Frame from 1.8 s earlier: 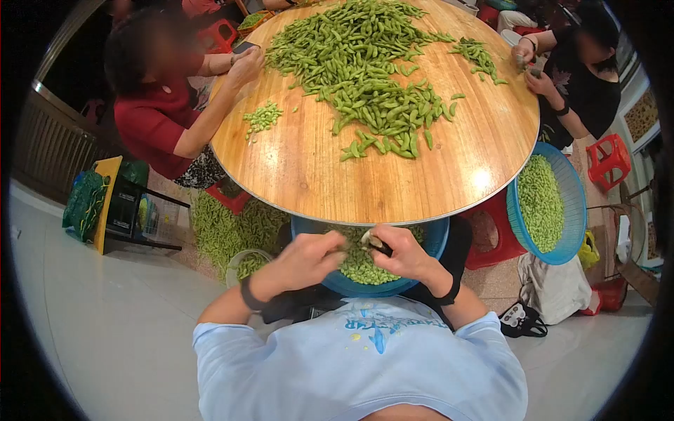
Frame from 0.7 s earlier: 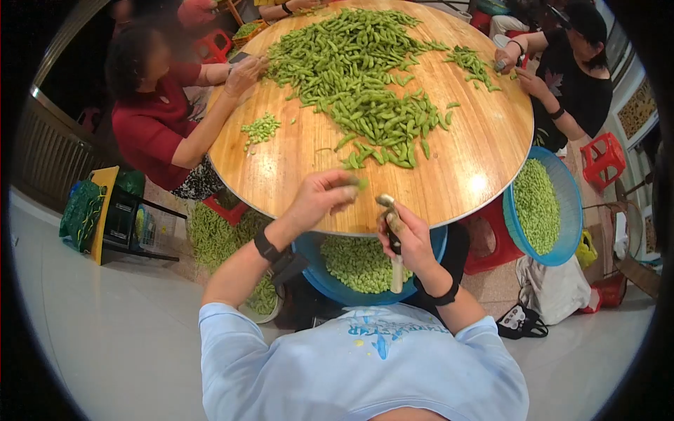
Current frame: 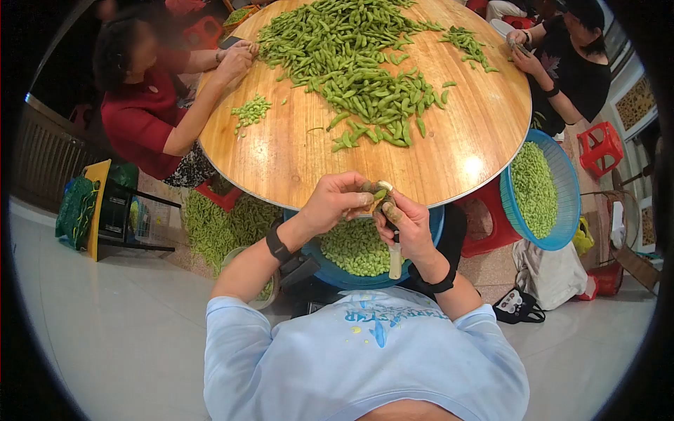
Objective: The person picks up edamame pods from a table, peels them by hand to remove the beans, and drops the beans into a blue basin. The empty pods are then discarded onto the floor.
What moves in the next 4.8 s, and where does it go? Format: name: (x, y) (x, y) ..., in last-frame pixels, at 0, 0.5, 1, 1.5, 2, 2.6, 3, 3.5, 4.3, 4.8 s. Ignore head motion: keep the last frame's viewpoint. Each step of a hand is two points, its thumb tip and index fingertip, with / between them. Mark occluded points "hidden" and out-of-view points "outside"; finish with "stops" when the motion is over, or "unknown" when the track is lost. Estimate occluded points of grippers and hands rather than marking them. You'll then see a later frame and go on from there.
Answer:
small knife with cream handle: (395, 243) (398, 257) (400, 211) (391, 219) (388, 230) (405, 252) (396, 235) (396, 245) (392, 256) (396, 208)
green edamame pod: (379, 195) (381, 197) (383, 200) (372, 208) (363, 228) hidden hidden hidden hidden hidden
green edamame pod: (337, 120) (337, 120) (337, 120) (337, 120) (337, 120) (355, 139) (370, 154) (381, 188) (378, 188) (378, 201)
left hand: (368, 197)/(371, 194) (368, 204)/(372, 193) (371, 208)/(375, 200) (364, 216)/(362, 193) (351, 239)/(354, 224) (335, 119)/(335, 116) (362, 159)/(361, 160) (371, 188)/(374, 189) (370, 201)/(372, 190) (370, 210)/(371, 205)
right hand: (389, 207)/(379, 184) (393, 205)/(377, 195) (385, 206)/(383, 191) (380, 219)/(380, 203) (380, 233)/(375, 222) (386, 227)/(379, 214) (395, 190)/(382, 175) (391, 201)/(377, 182) (390, 202)/(376, 193) (385, 205)/(387, 186)

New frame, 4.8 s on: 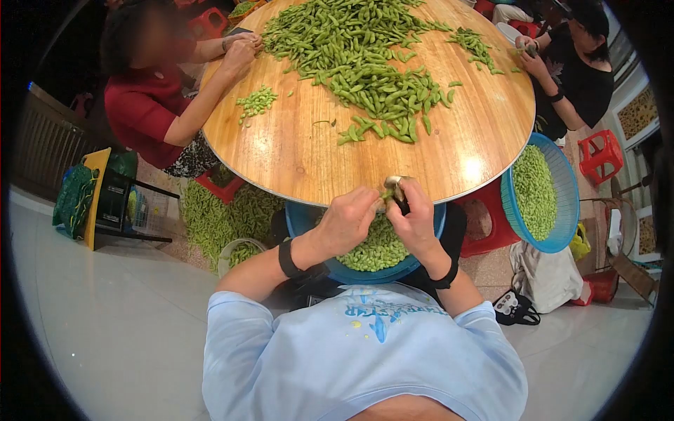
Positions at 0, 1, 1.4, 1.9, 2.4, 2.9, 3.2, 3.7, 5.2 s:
small knife with cream handle: (401, 202) (412, 245) (394, 231) (401, 256) (394, 274) (387, 260) (388, 236) (389, 243) (399, 243)
green edamame pod: (386, 194) (389, 220) hidden hidden hidden hidden hidden hidden hidden
green edamame pod: hidden hidden hidden hidden hidden (332, 135) (370, 177) (377, 186) hidden
left hand: (376, 204)/(378, 199) (382, 229)/(386, 212) (335, 125)/(338, 118) (231, 191)/(230, 191) (357, 140)/(357, 130) (333, 143)/(334, 144) (359, 176)/(363, 173) (371, 189)/(374, 187) (338, 152)/(336, 147)
right hand: (390, 200)/(393, 180) (396, 224)/(397, 221) (379, 235)/(377, 229) (381, 241)/(378, 239) (377, 236)/(366, 237) (382, 225)/(367, 215) (387, 192)/(374, 180) (387, 202)/(375, 182) (393, 207)/(379, 198)

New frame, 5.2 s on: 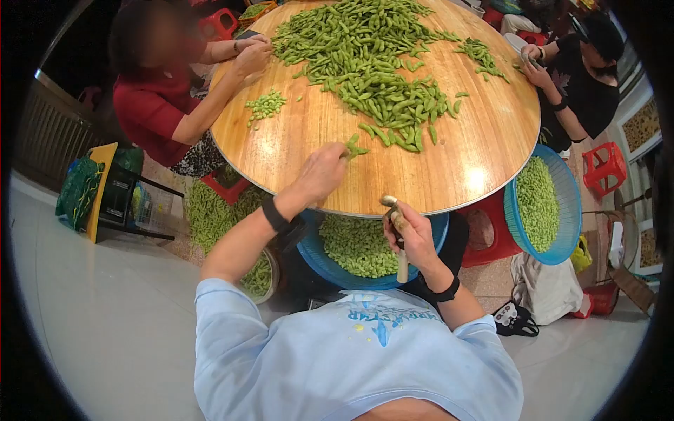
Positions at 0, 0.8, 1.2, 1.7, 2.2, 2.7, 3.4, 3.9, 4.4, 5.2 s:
small knife with cream handle: (401, 250) (397, 251) (406, 260) (397, 260) (398, 219) (402, 241) (402, 235) (401, 263) (399, 252) (408, 265)
green edamame pod: (345, 154) (388, 198) (387, 202) (384, 201) (383, 208) (378, 223) (377, 235) hidden hidden hidden
green edamame pod: (358, 151) (358, 151) (358, 151) (358, 151) (358, 151) (358, 151) (358, 151) (361, 151) (392, 199) (391, 209)
left hand: (344, 158)/(343, 153) (377, 198)/(380, 198) (381, 210)/(382, 198) (370, 201)/(376, 207) (371, 216)/(373, 215) (372, 221)/(376, 222) (363, 245)/(368, 231) (349, 151)/(354, 145) (386, 202)/(385, 202) (378, 215)/(386, 209)
right hand: (397, 214)/(383, 206) (396, 209)/(383, 198) (403, 208)/(393, 206) (396, 211)/(382, 207) (388, 214)/(395, 193) (390, 223)/(388, 210) (388, 239)/(387, 227) (388, 231)/(378, 225) (398, 213)/(388, 191) (402, 221)/(389, 212)

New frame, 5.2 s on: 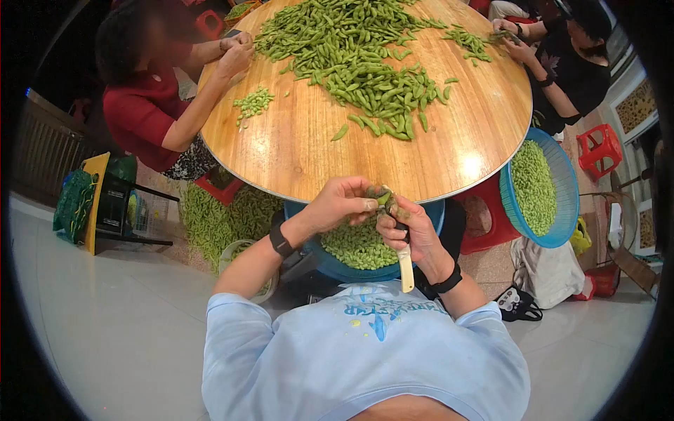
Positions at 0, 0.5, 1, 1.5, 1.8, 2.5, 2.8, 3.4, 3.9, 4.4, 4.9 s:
small knife with cream handle: (404, 255) (400, 262) (396, 248) (408, 252) (411, 254) (403, 251) (401, 248) (397, 242) (403, 245) (399, 258) (380, 247)
green edamame pod: (340, 133) (340, 133) (340, 133) (340, 133) (340, 133) (340, 133) (345, 130) (384, 189) (384, 198) (380, 193) (376, 185)
left hand: (372, 205)/(379, 199) (372, 209)/(369, 201) (374, 193)/(376, 192) (371, 206)/(378, 196) (373, 208)/(380, 201) (310, 181)/(307, 177) (342, 134)/(336, 130) (378, 192)/(377, 186) (373, 193)/(375, 189) (370, 201)/(372, 193) (368, 195)/(369, 187)
right hand: (396, 211)/(383, 202) (392, 209)/(378, 198) (392, 206)/(378, 195) (388, 219)/(378, 197) (391, 224)/(380, 204) (389, 215)/(377, 202) (392, 211)/(380, 197) (394, 202)/(381, 183) (396, 206)/(380, 190) (396, 201)/(380, 192) (384, 198)/(373, 192)

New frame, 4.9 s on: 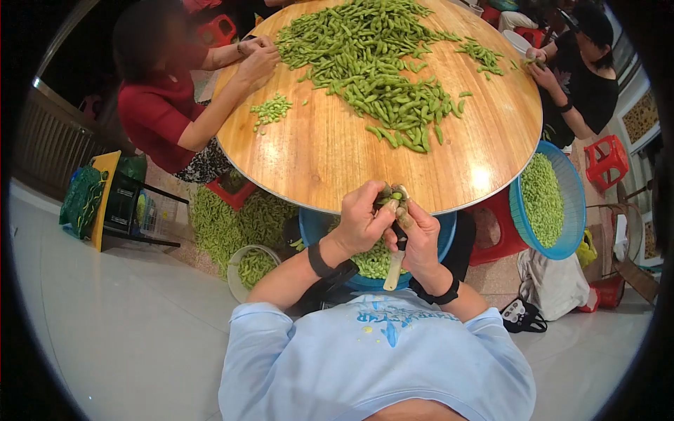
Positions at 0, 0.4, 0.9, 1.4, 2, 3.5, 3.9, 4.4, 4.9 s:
small knife with cream handle: (397, 256) (400, 251) (415, 216) (409, 250) (414, 250) (411, 227) (411, 237) (414, 275) (414, 264)
green edamame pod: (395, 196) (395, 194) (394, 200) (401, 208) (400, 221) (387, 217) (322, 256) hidden hidden
green edamame pod: hidden hidden hidden (373, 133) (373, 133) (373, 133) (373, 133) (377, 125) (362, 145)
left hand: (387, 205)/(388, 198) (385, 187)/(389, 188) (390, 205)/(391, 203) (389, 209)/(391, 203) (384, 217)/(388, 212) (385, 224)/(386, 224) (309, 255)/(307, 249) (372, 130)/(372, 124) (368, 154)/(363, 148)
right hand: (403, 209)/(392, 202) (405, 203)/(393, 198) (402, 209)/(407, 197) (400, 217)/(396, 219) (402, 223)/(400, 222) (395, 225)/(394, 212) (403, 239)/(400, 229) (406, 235)/(398, 233) (409, 223)/(398, 210)

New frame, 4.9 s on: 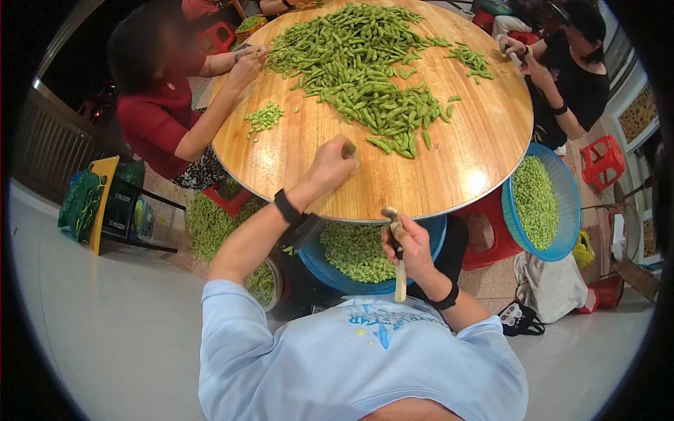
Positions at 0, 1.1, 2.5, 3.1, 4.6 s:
small knife with cream handle: (400, 266) (391, 260) (399, 265) (393, 266) (414, 256)
green edamame pod: (349, 151) (378, 209) (378, 215) (376, 208) hidden
left hand: (355, 159)/(350, 153) (369, 214)/(364, 203) (368, 216)/(365, 204) (368, 208)/(369, 205) (375, 145)/(379, 140)

